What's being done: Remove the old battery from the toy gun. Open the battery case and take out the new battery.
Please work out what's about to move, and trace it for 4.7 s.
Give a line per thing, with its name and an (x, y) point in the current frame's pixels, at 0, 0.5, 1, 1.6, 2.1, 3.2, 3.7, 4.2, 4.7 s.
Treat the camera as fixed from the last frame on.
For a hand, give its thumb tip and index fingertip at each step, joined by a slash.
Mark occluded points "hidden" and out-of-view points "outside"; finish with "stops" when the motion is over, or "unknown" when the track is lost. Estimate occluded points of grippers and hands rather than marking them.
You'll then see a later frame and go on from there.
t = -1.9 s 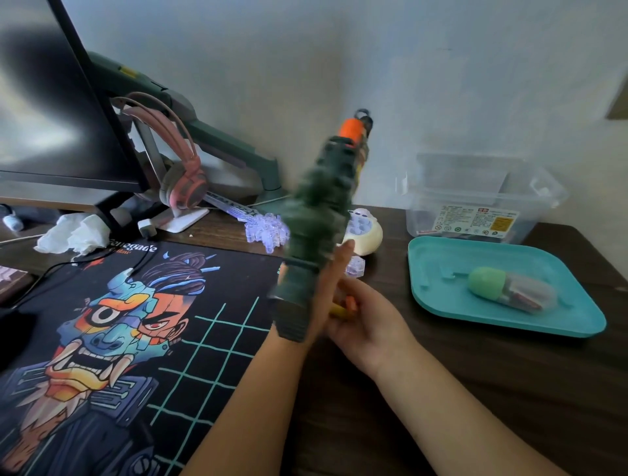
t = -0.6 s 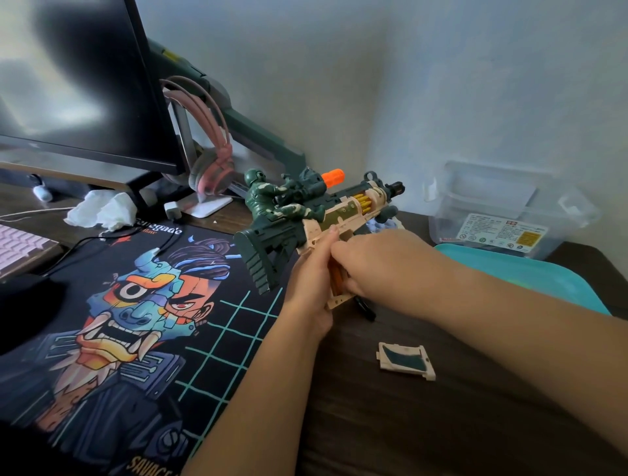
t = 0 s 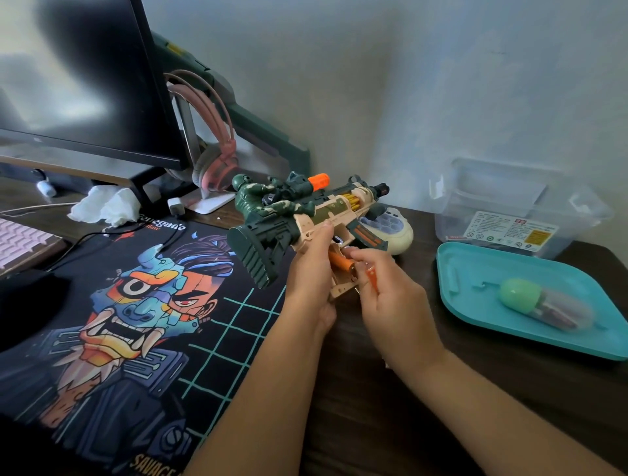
green and tan toy gun: (319, 218) (321, 215) (309, 222) (279, 219) (227, 253) (225, 270) stops
yellow battery: hidden (369, 328) (422, 319) (472, 310) stops
orange battery: (372, 278) (388, 292) (460, 269) (446, 271) stops
orange battery: (339, 260) (350, 277) (483, 273) (454, 294) stops
green battery case cap: (520, 294) (520, 294) (520, 294) (520, 294) (520, 294) (520, 294) (585, 263) (589, 271) (594, 278)
clear battery case body: (566, 311) (566, 311) (566, 311) (566, 311) (566, 311) hidden (550, 294) (542, 303) (543, 310)
bunch of red and orange batteries: (557, 314) (557, 314) (557, 314) (557, 314) (557, 314) hidden (547, 296) (543, 307) (543, 314)
left hand: (334, 225)/(348, 234) (341, 224)/(354, 234) (333, 230)/(347, 236) (302, 227)/(312, 232) (249, 261)/(259, 274) (526, 274)/(510, 265) (528, 250)/(508, 235) (552, 247)/(565, 285) (574, 251)/(568, 313)
right hand: (358, 263)/(350, 251) (353, 280)/(356, 277) (468, 264)/(460, 271) (483, 291)/(462, 271) (469, 274)/(454, 266) (541, 289)/(544, 264) (563, 264)/(595, 257) (567, 247)/(562, 245) (576, 250)/(560, 260)

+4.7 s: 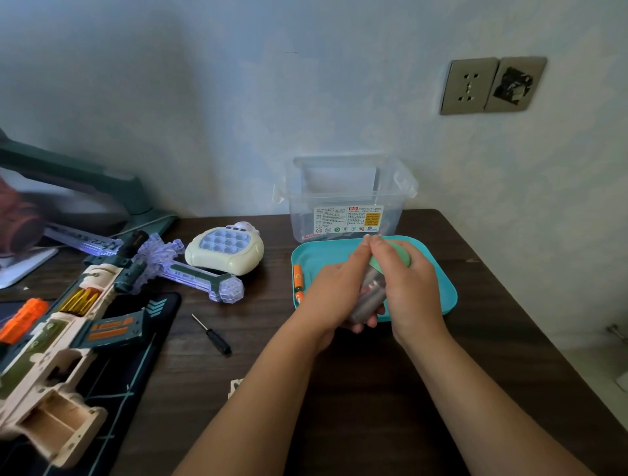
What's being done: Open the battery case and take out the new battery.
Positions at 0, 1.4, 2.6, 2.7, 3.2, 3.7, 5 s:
green battery case cap: (392, 255) (363, 249) stops
clear battery case body: (368, 294) (332, 268) (359, 230) (344, 234) (330, 240) (324, 242) (329, 247)
bunch of red and orange batteries: (367, 299) (331, 274) (426, 261) (423, 263) (384, 249) (406, 259) (406, 259)
left hand: (373, 234)/(388, 290) (325, 235)/(351, 239) (355, 214)/(349, 221) (343, 217)/(332, 226) (335, 229)/(312, 232) (334, 243)/(302, 224) (369, 283)/(378, 268)
right hand: (374, 233)/(370, 244) (380, 229)/(368, 232) (412, 230)/(411, 239) (405, 233)/(405, 241) (378, 243)/(387, 231) (422, 225)/(410, 223) (426, 234)/(418, 227)

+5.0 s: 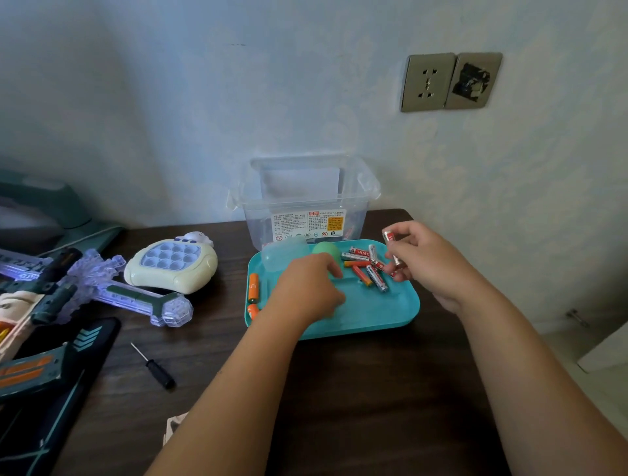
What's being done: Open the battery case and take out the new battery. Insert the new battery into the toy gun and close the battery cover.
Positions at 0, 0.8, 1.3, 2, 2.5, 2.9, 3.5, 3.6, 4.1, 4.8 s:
green and tan toy gun: (16, 343) (16, 343) (16, 343) (16, 343) (16, 343) (16, 343) (16, 343) (16, 343) (52, 337) (139, 262)
left hand: (333, 294)/(342, 276) (354, 235)/(360, 235) (348, 280)/(356, 262) (372, 286)/(367, 266) (383, 271)/(368, 260) (366, 250)/(361, 256) (129, 301)/(142, 314) (54, 333)/(70, 342) outside (62, 321)/(102, 296)
right hand: (390, 239)/(382, 231) (377, 261)/(386, 248) (404, 248)/(395, 248) (386, 249)/(397, 266) (394, 246)/(406, 267) (403, 235)/(403, 243) (121, 331)/(114, 353) (43, 385)/(41, 403) outside (54, 378)/(71, 390)

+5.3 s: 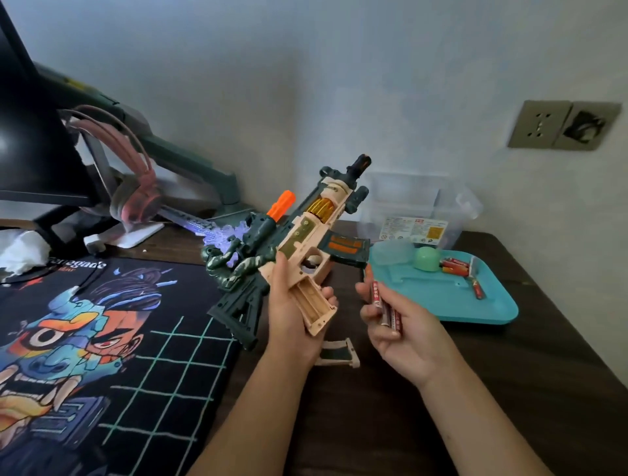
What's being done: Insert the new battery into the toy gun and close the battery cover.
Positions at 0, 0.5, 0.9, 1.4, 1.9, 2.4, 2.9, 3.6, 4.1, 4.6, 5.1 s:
green and tan toy gun: (292, 243) (303, 244) (312, 246) (308, 251) (300, 251) (301, 248) (295, 247) (301, 247) (301, 248) (287, 249) (281, 252)
red and silver battery: (376, 294) (363, 294) (344, 290) (332, 307) (317, 301) (321, 302) (316, 303) (319, 304) (315, 296) (303, 296) (300, 297)
red and silver battery: (386, 314) (375, 317) (377, 297) (359, 310) (358, 313) (362, 320) (362, 292) (359, 297) (307, 307) (292, 303) (294, 306)
red and silver battery: (396, 320) (386, 327) (386, 306) (376, 310) (366, 315) (371, 328) (381, 325) (381, 333) (350, 319) (347, 303) (344, 285)
left hand: (289, 251)/(317, 253) (302, 251)/(329, 257) (309, 251)/(338, 254) (306, 258)/(334, 263) (295, 259)/(321, 264) (294, 257)/(322, 265) (290, 258)/(315, 261) (293, 259)/(318, 262) (294, 258)/(326, 258) (278, 261)/(310, 261) (269, 261)/(304, 256)
right hand: (375, 286)/(361, 281) (364, 289)/(352, 274) (346, 295)/(352, 295) (319, 313)/(327, 308) (325, 316)/(332, 305) (348, 301)/(344, 295) (364, 290)/(347, 271) (355, 287)/(347, 273) (310, 320)/(311, 304) (303, 313)/(295, 302) (305, 288)/(281, 271)

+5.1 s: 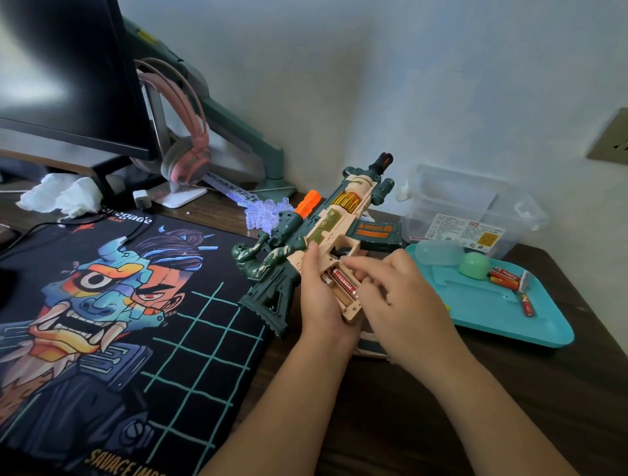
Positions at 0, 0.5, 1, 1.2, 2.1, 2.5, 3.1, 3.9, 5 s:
green and tan toy gun: (316, 236) (311, 233) (316, 234) (313, 233) (313, 231) (315, 235) (304, 220) (312, 225) (307, 226)
tan and green battery cover: (371, 346) (371, 346) (371, 346) (371, 346) (371, 346) (371, 346) (371, 346) (357, 298) (340, 299)
red and silver battery: (345, 283) (339, 281) hidden hidden hidden hidden (331, 276) (333, 273) (324, 271)
red and silver battery: (338, 291) (332, 287) hidden hidden hidden hidden (325, 280) hidden hidden
red and silver battery: (404, 278) (404, 260) (350, 278) (338, 273) (337, 270) (330, 276) (321, 283) hidden hidden
left hand: (320, 240)/(354, 241) (312, 240)/(339, 239) (318, 241)/(350, 239) (315, 242)/(349, 242) (314, 243)/(344, 236) (313, 243)/(347, 239) (307, 233)/(332, 235) stops
right hand: (359, 274)/(336, 253) (384, 262)/(384, 245) (336, 278)/(332, 275) (326, 273)/(322, 269) (331, 262)/(329, 249) (323, 278)/(319, 268) (375, 319)/(373, 313) (354, 310)/(355, 287) (342, 336)/(329, 285)

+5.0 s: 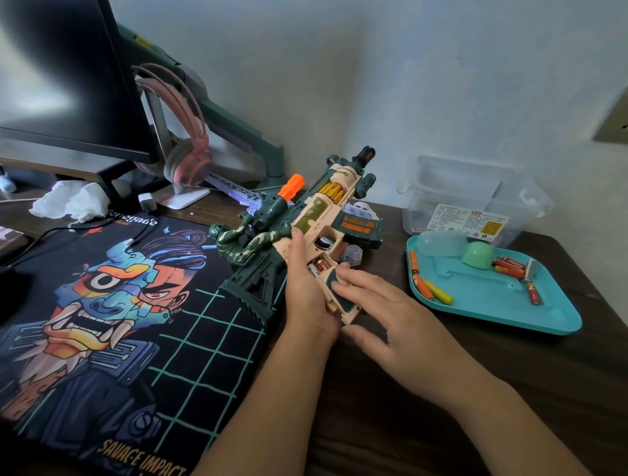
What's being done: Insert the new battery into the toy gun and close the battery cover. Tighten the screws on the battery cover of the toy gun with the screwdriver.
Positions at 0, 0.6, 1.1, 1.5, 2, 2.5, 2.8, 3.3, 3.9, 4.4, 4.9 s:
green and tan toy gun: (304, 221) (320, 222) (330, 222) (335, 223) (238, 195) (233, 199) (261, 200) (278, 206) (283, 205) (248, 211) (258, 205)
tan and green battery cover: (341, 292) (339, 285) (345, 284) (344, 280) (260, 259) (257, 259) (289, 259) (305, 266) (310, 268) (287, 262) (296, 261)
small black screwdriver: hidden hidden hidden hidden (323, 277) (323, 277) (323, 277) (323, 277) (323, 277) (323, 277) (357, 256)
left hand: (303, 229)/(333, 229) (314, 228)/(346, 229) (322, 229)/(357, 231) (351, 241)/(361, 238) (265, 218)/(270, 216) (264, 220)/(269, 219) (292, 223)/(297, 222) (307, 230)/(309, 227) (314, 230)/(326, 241) (283, 228)/(284, 221) (291, 226)/(290, 221)
right hand: (341, 328)/(326, 278) (344, 315)/(326, 268) (351, 309)/(329, 266) (347, 289)/(344, 262) (279, 301)/(275, 294) (287, 285)/(283, 287) (311, 267)/(306, 267) (320, 279)/(315, 274) (325, 280)/(328, 265) (339, 290)/(351, 272) (368, 261)/(369, 251)

